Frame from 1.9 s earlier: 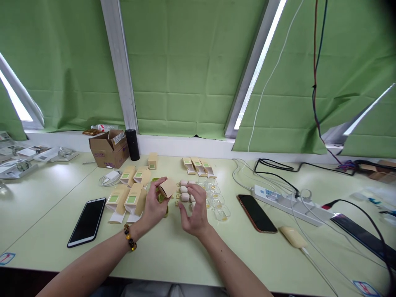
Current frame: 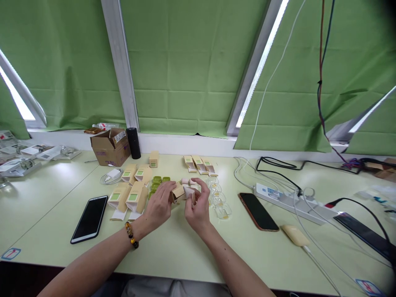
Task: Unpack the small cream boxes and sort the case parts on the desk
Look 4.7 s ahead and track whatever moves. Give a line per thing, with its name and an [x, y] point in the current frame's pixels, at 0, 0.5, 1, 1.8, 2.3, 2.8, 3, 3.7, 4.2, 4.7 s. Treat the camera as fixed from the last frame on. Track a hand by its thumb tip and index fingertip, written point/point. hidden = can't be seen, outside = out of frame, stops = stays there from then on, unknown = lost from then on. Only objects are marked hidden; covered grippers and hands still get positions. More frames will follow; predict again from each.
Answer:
small cream box with green label: [178, 193] [178, 189] [173, 189] [176, 189] [176, 190] [162, 178] [159, 177] [167, 179] [176, 185] [184, 180]
translucent green case: hidden hidden [174, 188] hidden hidden [187, 188] [181, 199] [179, 211] stops
left hand: [168, 198]/[177, 185] [170, 198]/[176, 188] [169, 196]/[172, 179] [167, 194]/[177, 181] [169, 197]/[182, 187] [156, 185]/[162, 169] [157, 183]/[155, 170] [160, 181]/[159, 168] [165, 185]/[172, 174] [170, 190]/[169, 177]
right hand: [189, 197]/[195, 181] [199, 185]/[210, 176] [193, 194]/[182, 188] [189, 195]/[183, 191] [185, 191]/[184, 194] [194, 183]/[195, 187] [186, 195]/[186, 196] [181, 195]/[180, 194] [181, 193]/[176, 186] [185, 190]/[186, 182]

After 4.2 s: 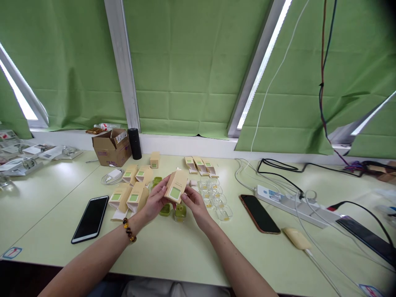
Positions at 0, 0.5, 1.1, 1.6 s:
small cream box with green label: [176, 186] [185, 181] [182, 182] [179, 184]
left hand: [166, 186]/[172, 175] [170, 191]/[169, 177] [173, 193]/[170, 179] [173, 194]/[171, 180]
right hand: [182, 194]/[177, 187] [186, 191]/[187, 183] stops

